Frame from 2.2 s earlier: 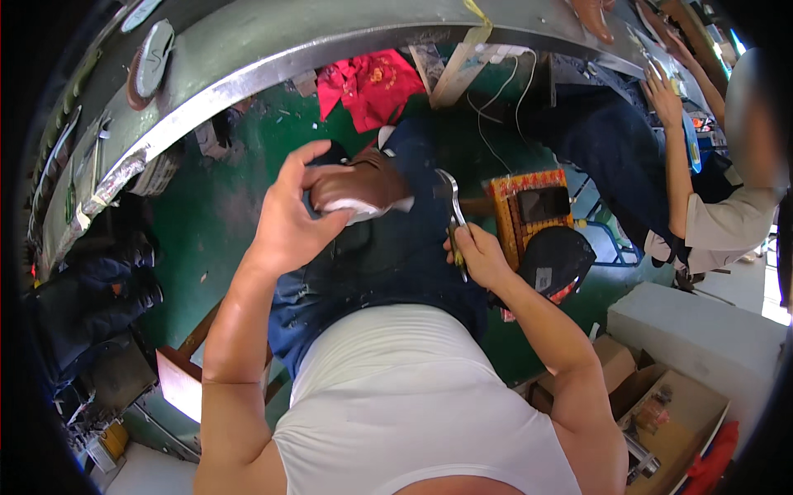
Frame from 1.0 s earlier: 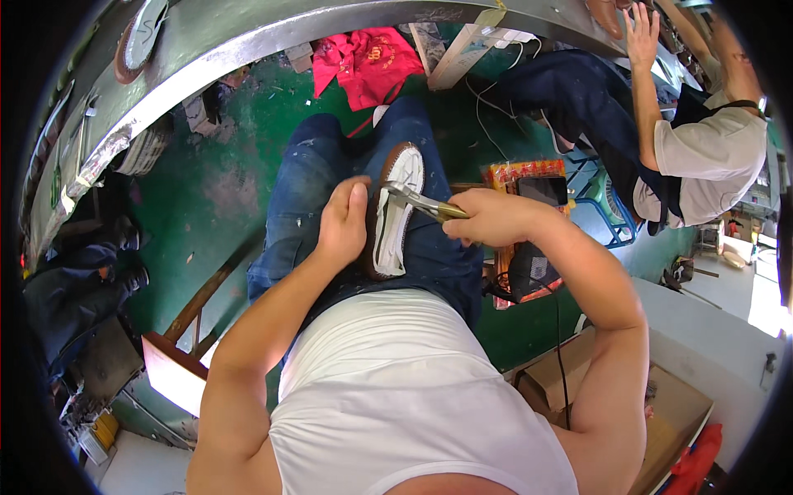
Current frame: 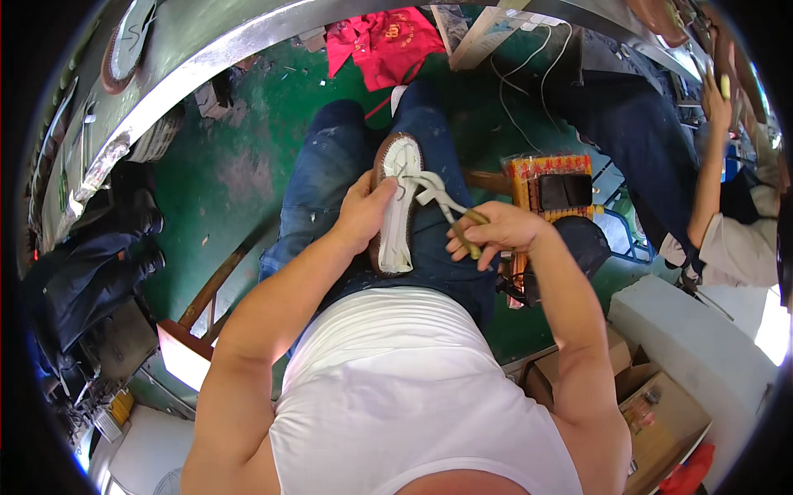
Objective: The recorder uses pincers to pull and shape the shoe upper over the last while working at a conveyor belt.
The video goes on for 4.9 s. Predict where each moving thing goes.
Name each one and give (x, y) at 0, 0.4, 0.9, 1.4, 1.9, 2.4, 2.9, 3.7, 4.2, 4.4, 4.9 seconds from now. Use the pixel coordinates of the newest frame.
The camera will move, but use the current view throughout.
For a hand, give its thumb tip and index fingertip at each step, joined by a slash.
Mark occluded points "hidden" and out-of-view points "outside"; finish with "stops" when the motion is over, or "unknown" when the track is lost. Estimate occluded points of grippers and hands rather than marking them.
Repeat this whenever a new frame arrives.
metal lasting pincers: (446, 208) (419, 176) (426, 239) (433, 233) (411, 227) (449, 235) (414, 171) (436, 169) (444, 151) (435, 156) (408, 146)
brown leather shoe on last: (395, 205) (391, 206) (395, 207) (399, 201) (387, 194) (397, 196) (391, 200) outside outside outside hidden
brown leather shoe on last: (129, 45) (129, 45) (129, 45) (129, 45) (129, 45) (129, 45) (129, 45) (129, 45) (120, 67) (117, 76) (352, 205)
left hand: (394, 179)/(398, 173) (395, 184)/(393, 176) (400, 187)/(399, 181) (396, 228)/(369, 184) (390, 245)/(367, 180) (395, 207)/(375, 175) (397, 236)/(370, 181) unknown
right hand: (465, 233)/(453, 235) (434, 196)/(451, 212) (443, 257)/(456, 256) (451, 246)/(464, 255) (425, 244)/(436, 237) (461, 244)/(467, 264) (423, 204)/(435, 210) (446, 175)/(433, 194) (456, 156)/(440, 175) (448, 161)/(430, 182) (386, 211)/(410, 181)

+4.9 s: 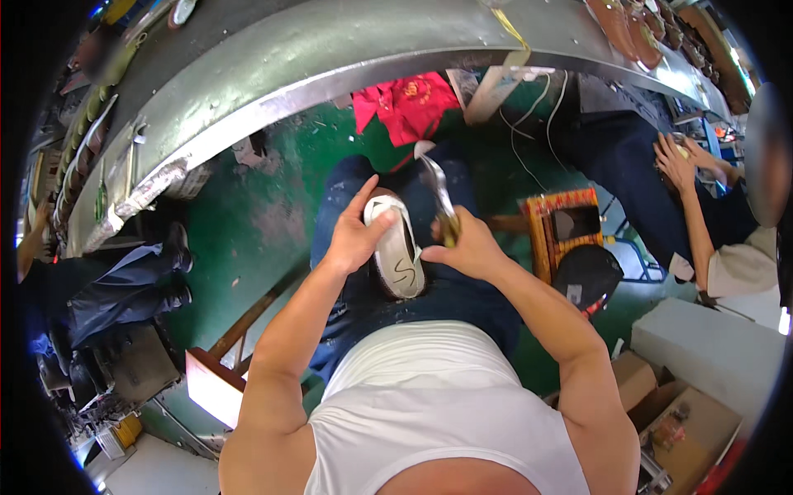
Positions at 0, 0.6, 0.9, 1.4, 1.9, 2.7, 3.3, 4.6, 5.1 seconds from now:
metal lasting pincers: (441, 194) (426, 200) (446, 202) (442, 248) (440, 252) (442, 248) (446, 243) (427, 223) (453, 267)
brown leather shoe on last: (395, 245) (404, 250) (406, 246) (403, 246) (403, 247) (405, 249) (409, 250) (406, 251) (425, 237)
left hand: (394, 214)/(374, 179) (381, 251)/(401, 185) (408, 217)/(395, 185) (388, 204)/(389, 186) (389, 201)/(389, 183) (395, 209)/(390, 184) (399, 215)/(396, 188) (397, 222)/(396, 194) (418, 271)/(401, 225)
right hand: (425, 249)/(443, 225) (430, 241)/(425, 224) (445, 239)/(453, 233) (438, 266)/(436, 276) (438, 273)/(429, 275) (436, 265)/(435, 269) (443, 257)/(445, 270) (433, 244)/(445, 251) (475, 285)/(467, 256)

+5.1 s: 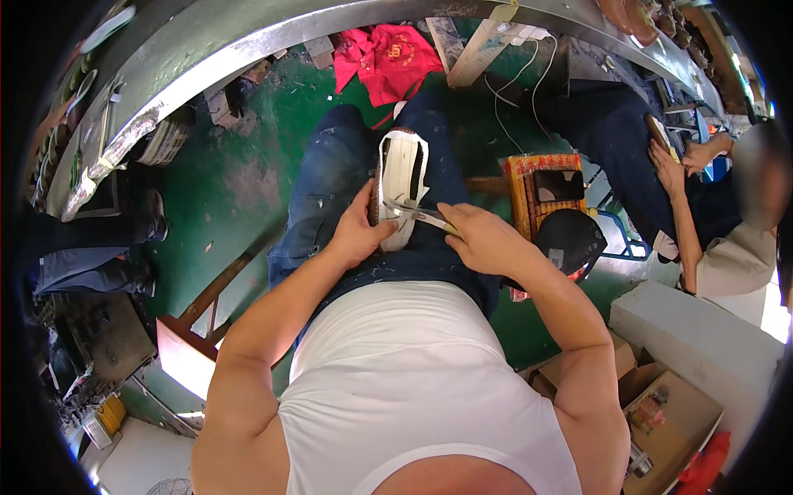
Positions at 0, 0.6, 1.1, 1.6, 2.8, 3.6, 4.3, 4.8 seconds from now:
metal lasting pincers: (428, 217) (416, 206) (430, 178) (413, 155) (460, 181) (441, 201) (439, 194) (425, 197)
left hand: (391, 222)/(375, 174) (359, 172)/(377, 173) (383, 176)/(377, 166) (390, 183)/(375, 172) (411, 182)/(402, 153) (385, 192)/(385, 188) (386, 166)/(404, 174) (379, 165)/(393, 168)
right hand: (452, 237)/(443, 206) (430, 225)/(437, 216) (447, 200)/(454, 184) (423, 179)/(438, 186) (462, 214)/(458, 202) (454, 227)/(453, 226) (454, 217)/(464, 217) (441, 225)/(446, 224)

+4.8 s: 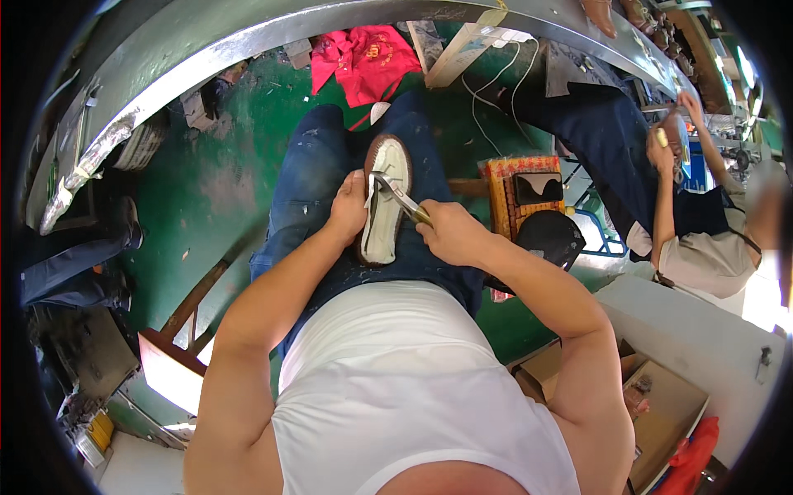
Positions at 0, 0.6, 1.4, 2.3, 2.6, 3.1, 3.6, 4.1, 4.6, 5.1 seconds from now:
metal lasting pincers: (406, 203) (398, 194) (439, 180) (424, 229) (433, 213) (411, 220) (514, 78) outside (542, 1) (537, 5)
brown leather shoe on last: (384, 200) (377, 207) (384, 203) (390, 204) (386, 203) (386, 199) (346, 161) outside outside outside
left hand: (358, 171)/(371, 173) (351, 182)/(369, 179) (391, 176)/(380, 175) (392, 207)/(370, 180) (385, 225)/(357, 182) (388, 229)/(354, 176) (346, 118)/(350, 120) outside outside outside
right hand: (423, 231)/(427, 230) (409, 213)/(428, 210) (441, 205)/(443, 217) (438, 241)/(451, 245) (445, 231)/(460, 251) (421, 230)/(438, 228) (515, 97)/(521, 96) (542, 5)/(555, 5) (548, 16)/(562, 10) (545, 19)/(561, 9)

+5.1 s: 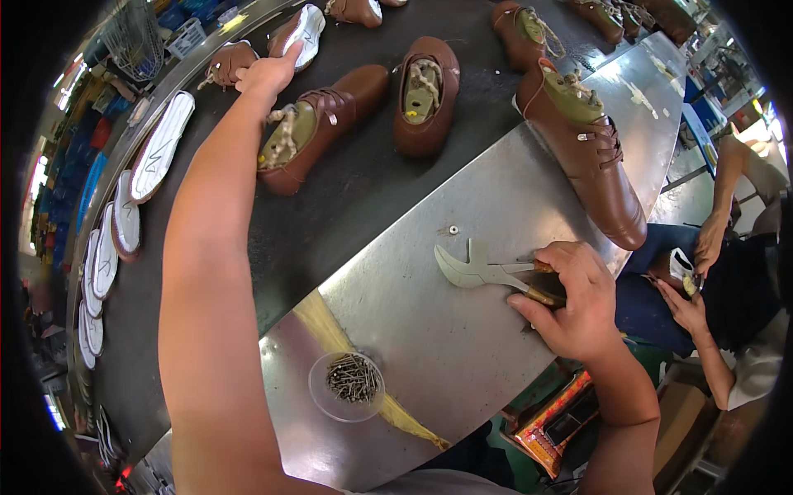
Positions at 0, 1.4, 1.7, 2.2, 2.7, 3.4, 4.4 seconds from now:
metal lasting pincers: (498, 275) outside outside outside outside hidden hidden
brown leather shoe on last: (297, 37) (231, 468) outside outside outside outside outside
brown leather shoe on last: (230, 64) (172, 474) stops
left hand: (303, 45)/(260, 67) (199, 474)/(189, 443) outside outside outside/(361, 490) outside outside
right hand: (520, 297)/(542, 258) outside outside outside outside outside outside

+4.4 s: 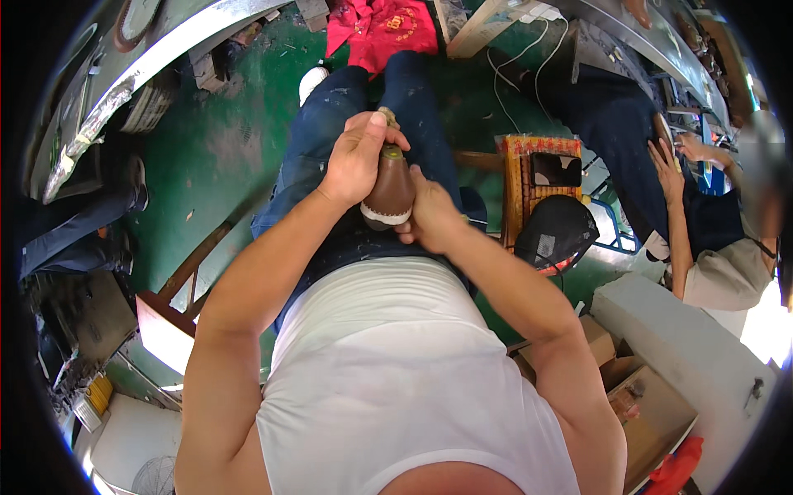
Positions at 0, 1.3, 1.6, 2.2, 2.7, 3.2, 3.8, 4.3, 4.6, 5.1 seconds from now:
metal lasting pincers: hidden (418, 220) (418, 220) (410, 232) (449, 237) (411, 207) (422, 183) (442, 152) (427, 158) (440, 161)
brown leather shoe on last: (388, 177) (386, 111) (390, 116) (371, 122) (383, 174) (389, 182) (394, 174) (395, 170) (390, 169) (388, 158)
left hand: (376, 113)/(402, 142) (390, 103)/(391, 52) (387, 140)/(369, 66) (366, 119)/(361, 99) (363, 191)/(376, 155) (367, 194)/(361, 167) (364, 174)/(361, 155) (383, 187)/(393, 152) (377, 199)/(387, 163) (359, 213)/(364, 140)
right hand: (418, 163)/(396, 184) (391, 86)/(385, 51) (389, 110)/(396, 70) (430, 250)/(432, 219) (477, 242)/(470, 223) (444, 227)/(447, 210) (444, 203)/(445, 181) (449, 191)/(454, 184) (433, 176)/(447, 175) (450, 187)/(449, 199)

